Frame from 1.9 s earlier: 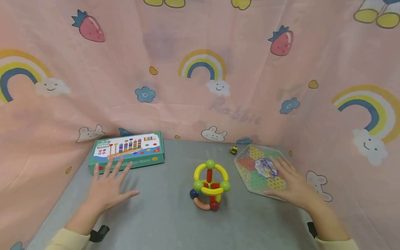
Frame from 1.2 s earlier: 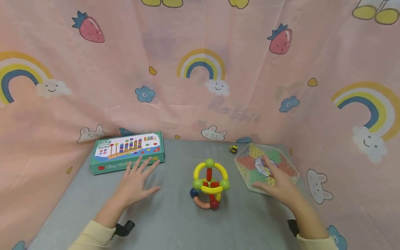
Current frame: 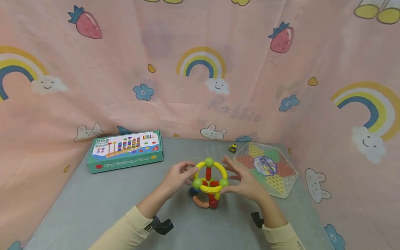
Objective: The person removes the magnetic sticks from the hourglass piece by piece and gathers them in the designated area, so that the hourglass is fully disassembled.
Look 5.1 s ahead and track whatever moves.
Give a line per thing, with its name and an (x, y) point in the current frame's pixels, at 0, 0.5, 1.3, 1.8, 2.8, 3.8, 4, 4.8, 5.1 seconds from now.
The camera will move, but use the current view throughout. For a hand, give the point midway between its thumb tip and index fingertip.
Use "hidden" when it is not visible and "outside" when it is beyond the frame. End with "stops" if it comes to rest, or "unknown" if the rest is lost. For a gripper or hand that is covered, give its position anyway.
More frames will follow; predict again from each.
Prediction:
yellow curved magnetic stick: (199, 167) (196, 170) (197, 173) (195, 172) (195, 165) (187, 164) (184, 163) (174, 163) (169, 165)
left hand: (203, 165) (210, 162) (211, 166) (209, 163) (203, 169) (197, 165) (193, 164) (183, 165) (178, 166)
right hand: (227, 171) (221, 173) stops

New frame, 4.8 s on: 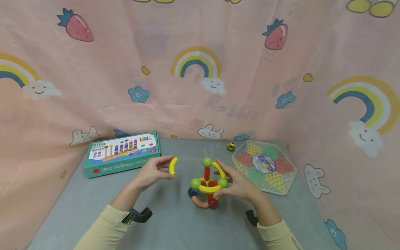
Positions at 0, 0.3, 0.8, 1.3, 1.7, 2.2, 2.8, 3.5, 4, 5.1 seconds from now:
yellow curved magnetic stick: (172, 165) (167, 167) (161, 172) (156, 182) (152, 189) (148, 194) stops
left hand: (182, 166) (176, 167) (169, 171) (165, 181) (161, 189) (157, 194) (177, 179) (205, 182) (207, 187) (207, 182)

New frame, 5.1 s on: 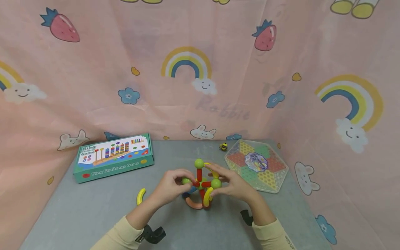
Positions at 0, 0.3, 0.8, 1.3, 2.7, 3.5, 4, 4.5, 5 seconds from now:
colorful magnetic hourglass structure: (200, 186) (200, 186) (200, 186) (200, 186) (201, 186) (202, 187) (206, 187) (209, 187) (210, 187)
green magnetic ball: (186, 181) (179, 170) (157, 164) (146, 172) (148, 177) stops
left hand: (200, 182) (191, 169) (167, 165) (156, 170) (185, 185) (197, 189) (203, 186) (201, 182) (215, 193)
right hand: (213, 178) (216, 175) (220, 177) (220, 176) (221, 177) stops

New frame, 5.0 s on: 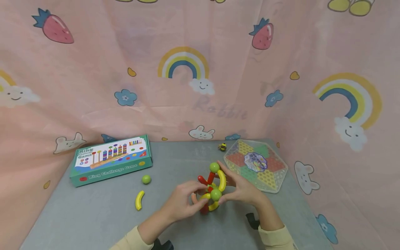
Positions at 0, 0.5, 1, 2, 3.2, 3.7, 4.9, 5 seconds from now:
yellow curved magnetic stick: (204, 197) (204, 198) (194, 194) (163, 187) (145, 200) hidden (144, 201) (144, 201)
left hand: (214, 194) (217, 196) (206, 183) (174, 186) (156, 199) (172, 188) (203, 184) (203, 183)

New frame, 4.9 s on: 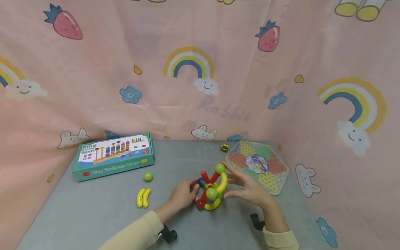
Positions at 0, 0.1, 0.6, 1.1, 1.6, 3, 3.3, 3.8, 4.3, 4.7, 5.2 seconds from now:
green magnetic ball: (211, 194) (211, 194) (211, 194) (209, 193) (207, 195) (190, 175) (168, 169) (158, 174) (157, 176) stops
left hand: (204, 183) (204, 182) (204, 179) (216, 188) (218, 194) (198, 175) (176, 170) (166, 174) (166, 175) (180, 171) (207, 194)

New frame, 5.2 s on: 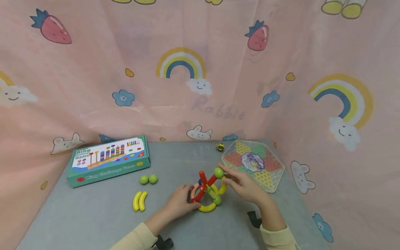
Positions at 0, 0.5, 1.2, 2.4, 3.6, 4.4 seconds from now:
yellow curved magnetic stick: (223, 189) (223, 189) (223, 189) (196, 181) (159, 188) (148, 199)
left hand: (204, 195) (200, 185) (202, 181) (201, 171) (169, 187) (160, 198)
right hand: (225, 172) (220, 179) (218, 178) stops

